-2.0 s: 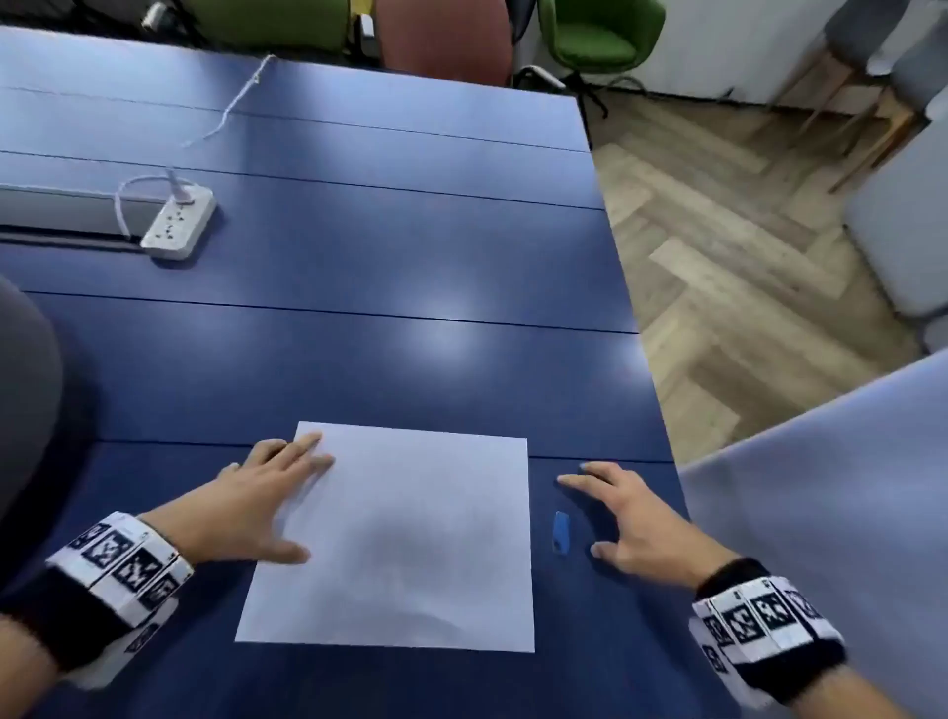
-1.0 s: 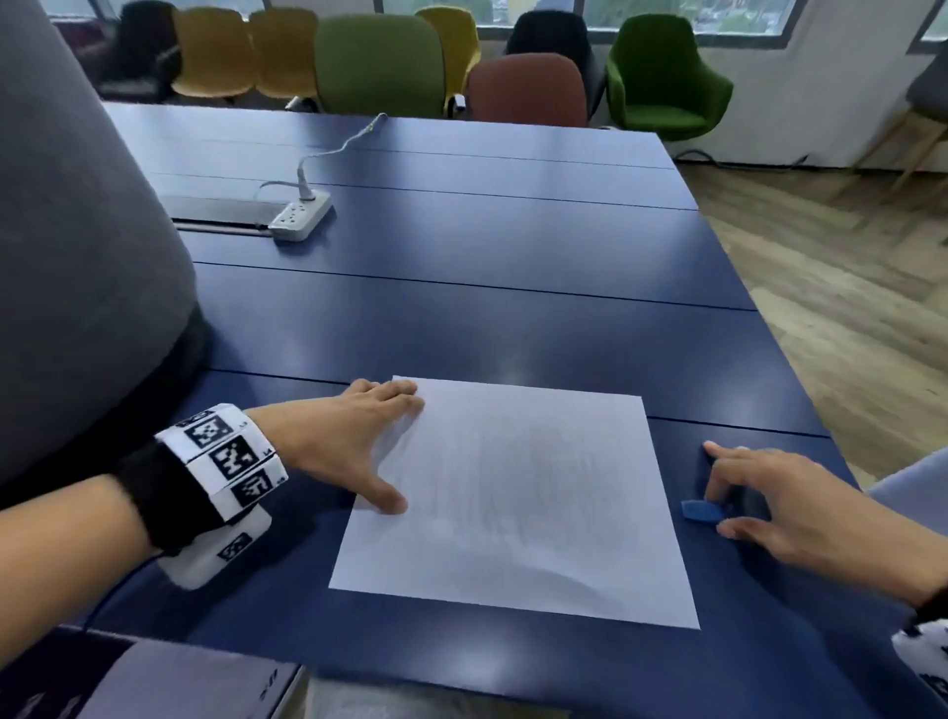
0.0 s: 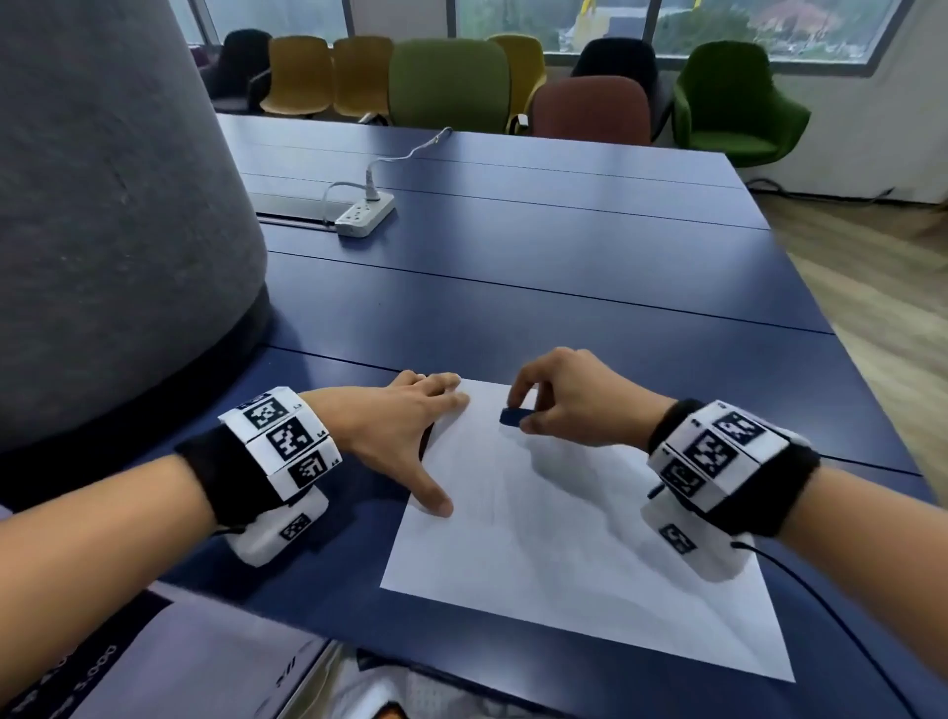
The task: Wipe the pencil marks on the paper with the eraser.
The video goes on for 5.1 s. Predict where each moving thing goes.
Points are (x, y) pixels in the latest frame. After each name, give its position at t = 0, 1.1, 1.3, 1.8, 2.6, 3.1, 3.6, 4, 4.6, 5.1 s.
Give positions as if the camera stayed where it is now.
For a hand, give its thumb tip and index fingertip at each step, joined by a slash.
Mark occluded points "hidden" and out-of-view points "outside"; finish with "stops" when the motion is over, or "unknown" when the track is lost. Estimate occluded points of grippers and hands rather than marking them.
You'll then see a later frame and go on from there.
small blue eraser: (517, 418) (508, 397) (519, 371) (514, 387) (509, 405) (502, 443) (512, 404) (505, 416) (499, 457) (496, 467)
white paper sheet with pencil marks: (585, 516) (601, 471) (610, 456) (608, 456) (612, 457) (613, 458) (610, 456) (607, 485) stops
left hand: (449, 510)/(468, 392) (481, 474)/(495, 365) (495, 458)/(506, 352) (489, 462)/(508, 357) (477, 477)/(508, 357) (479, 477)/(506, 355) (476, 477)/(500, 358) (470, 517)/(495, 381) stops
right hand: (517, 417)/(510, 408) (515, 402)/(505, 394) (525, 376)/(516, 368) (517, 392)/(515, 383) (514, 412)/(508, 401) (508, 443)/(499, 436) (521, 408)/(511, 397) (501, 419)/(515, 416) (495, 460)/(511, 463) (500, 473)/(512, 467)

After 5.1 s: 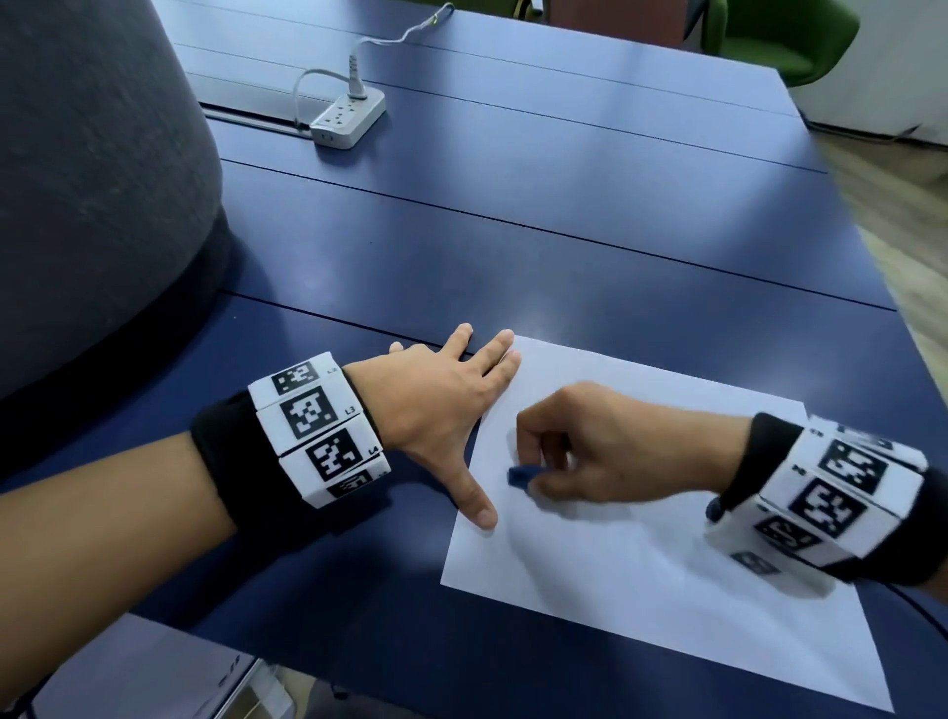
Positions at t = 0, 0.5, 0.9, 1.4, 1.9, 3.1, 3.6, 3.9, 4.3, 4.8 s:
small blue eraser: (524, 477) (522, 435) (530, 392) (530, 376) (533, 401) (551, 412) (530, 511) (535, 514) (531, 542) (539, 492)
white paper sheet with pencil marks: (655, 503) (653, 501) (652, 503) (654, 507) (655, 505) (659, 530) (661, 532) (665, 535) (670, 547) (671, 544)
left hand: (488, 532)/(515, 354) (486, 531)/(514, 350) (486, 531)/(514, 349) (486, 531)/(516, 350) (486, 531)/(516, 349) (492, 555)/(519, 367) (491, 552)/(514, 365) (494, 556)/(514, 366) (499, 567)/(518, 373) (499, 569)/(520, 374)
right hand: (526, 479)/(541, 473) (518, 439)/(535, 436) (526, 394)/(544, 389) (531, 375)/(546, 373) (536, 405)/(545, 399) (548, 416)/(564, 411) (535, 518)/(543, 504) (536, 520)/(547, 506) (532, 545)/(538, 533) (536, 498)/(551, 484)

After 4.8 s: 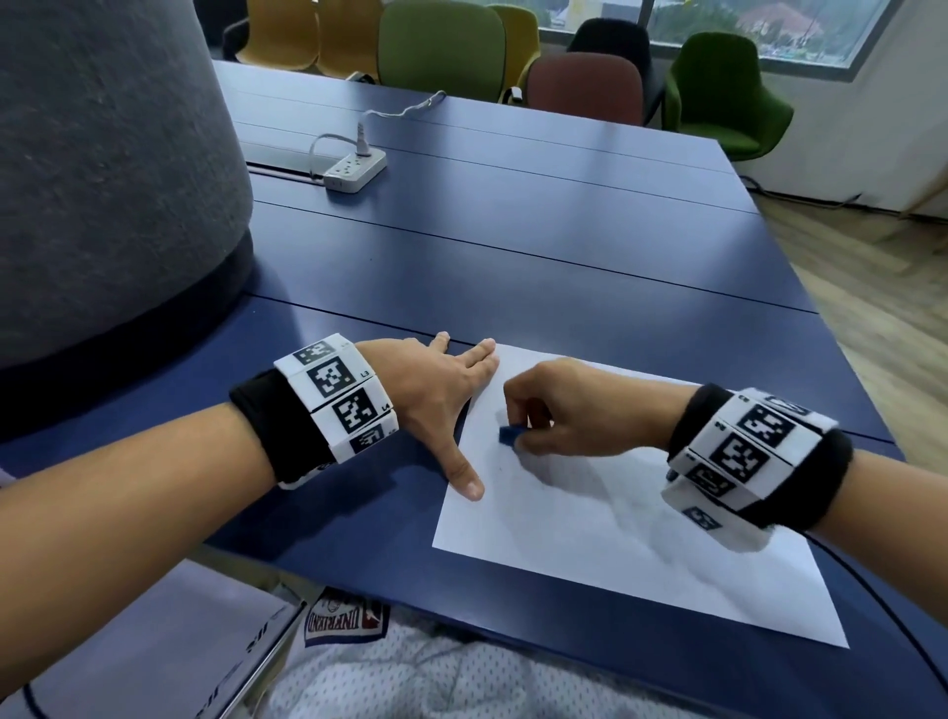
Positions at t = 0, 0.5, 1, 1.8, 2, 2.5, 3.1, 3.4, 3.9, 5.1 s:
small blue eraser: (511, 436) (512, 461) (524, 406) (564, 399) (560, 420) (564, 431) (562, 432) (554, 409) (556, 453) (540, 529)
white paper sheet with pencil marks: (625, 480) (625, 479) (624, 479) (663, 537) (663, 535) (662, 534) (661, 534) (662, 533) (661, 531) (667, 538)
left hand: (476, 500)/(497, 353) (477, 499)/(495, 352) (476, 500)/(499, 355) (493, 553)/(531, 385) (497, 558)/(542, 393) (493, 552)/(539, 391) stops
right hand: (508, 439)/(521, 431) (514, 461)/(520, 454) (531, 406)/(537, 403) (559, 402)/(575, 398) (559, 419)/(572, 416) (560, 432)/(575, 429) (555, 437)/(574, 433) (545, 413)/(570, 409) (552, 455)/(572, 446) (545, 535)/(558, 518)

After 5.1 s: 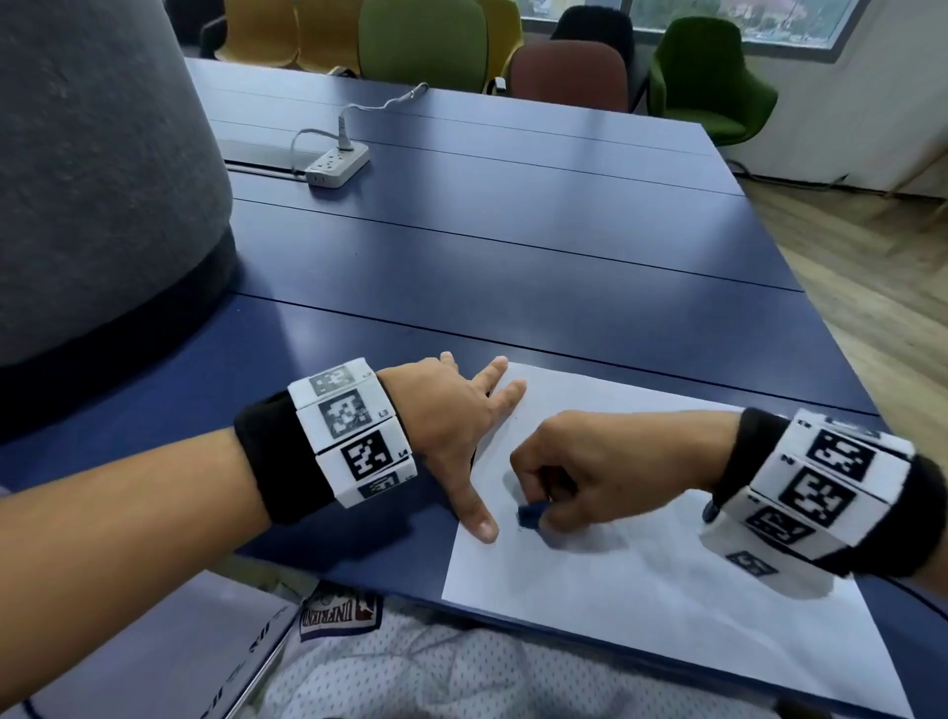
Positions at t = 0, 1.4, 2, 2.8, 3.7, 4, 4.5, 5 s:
small blue eraser: (532, 514) (536, 520) (526, 475) (556, 427) (559, 380) (553, 405) (556, 472) (557, 460)
white paper sheet with pencil marks: (658, 519) (654, 491) stops
left hand: (489, 539)/(525, 376) (482, 568)/(525, 395) (486, 562)/(522, 397) (488, 564)/(527, 388) stops
right hand: (537, 521)/(548, 503) (540, 516)/(534, 508) (526, 477)/(523, 467) (555, 428)/(556, 418) (561, 380)/(563, 374) (549, 408)/(551, 399) (558, 469)/(552, 463) (559, 462)/(553, 453)

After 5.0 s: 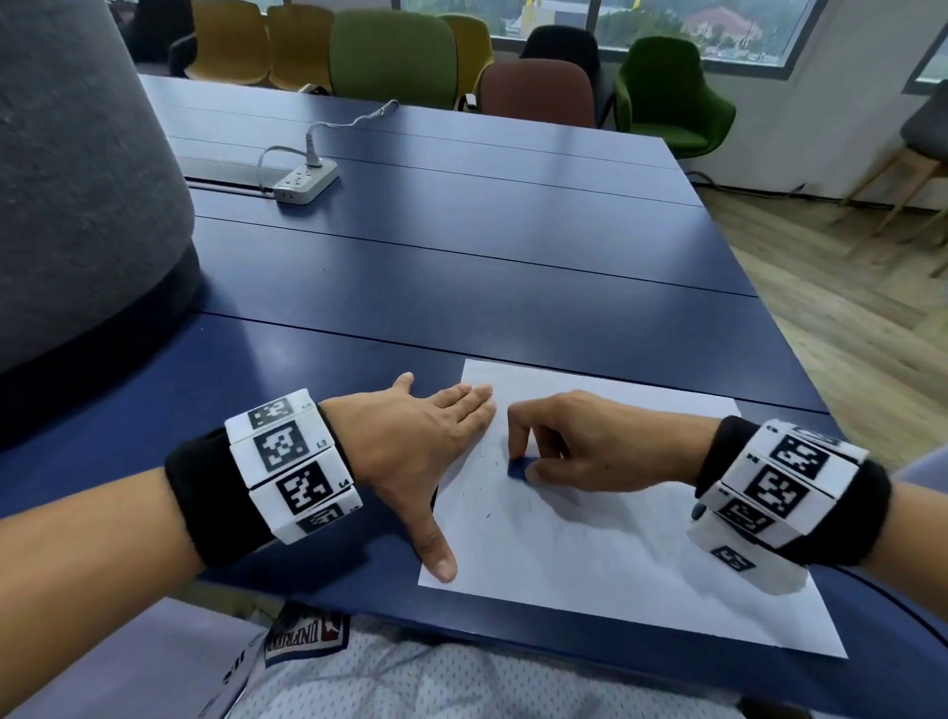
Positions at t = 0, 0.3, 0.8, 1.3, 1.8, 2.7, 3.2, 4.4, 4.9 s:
small blue eraser: (520, 468) (521, 469) (518, 510) (513, 443) (514, 405) (602, 474) (624, 511) (624, 511) (620, 503)
left hand: (446, 574)/(492, 395) (444, 578)/(493, 398) (446, 575)/(494, 398) (446, 576)/(494, 396) (447, 574)/(489, 385) (442, 571)/(490, 396) (544, 647)/(581, 504) (518, 456)/(489, 371) (471, 572)/(516, 413)
right hand: (522, 470)/(516, 462) (521, 471)/(518, 465) (523, 504)/(514, 498) (511, 440)/(512, 430) (510, 404)/(512, 393) (594, 480)/(600, 472) (608, 514)/(616, 503) (607, 513)/(614, 497) (605, 513)/(611, 493)

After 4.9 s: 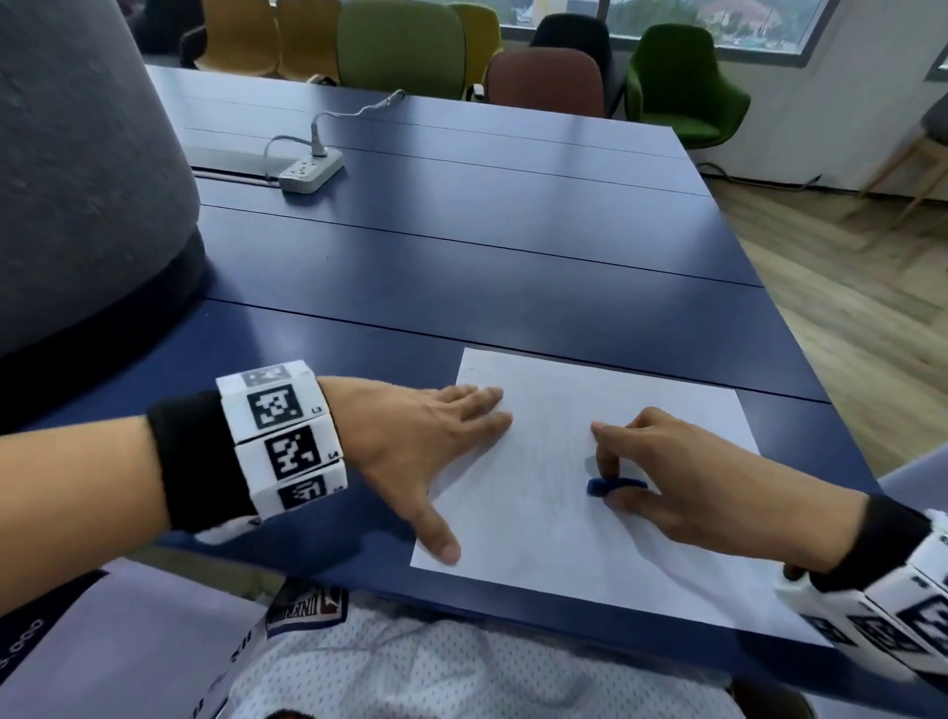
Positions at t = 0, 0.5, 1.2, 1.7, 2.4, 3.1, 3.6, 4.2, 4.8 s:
small blue eraser: (613, 486) (537, 383) (517, 422) (526, 386) (525, 400) (511, 451) (519, 445) (514, 477) (520, 465)
left hand: (464, 551)/(513, 398) (486, 509)/(492, 404) (459, 528)/(501, 369) stops
right hand: (598, 496)/(605, 477) (537, 387)/(537, 376) (519, 423)/(519, 421) (522, 388)/(523, 381) (526, 401)/(523, 395) (519, 451)/(504, 450) (521, 444)/(511, 442) (516, 473)/(508, 469) (522, 464)/(520, 460)

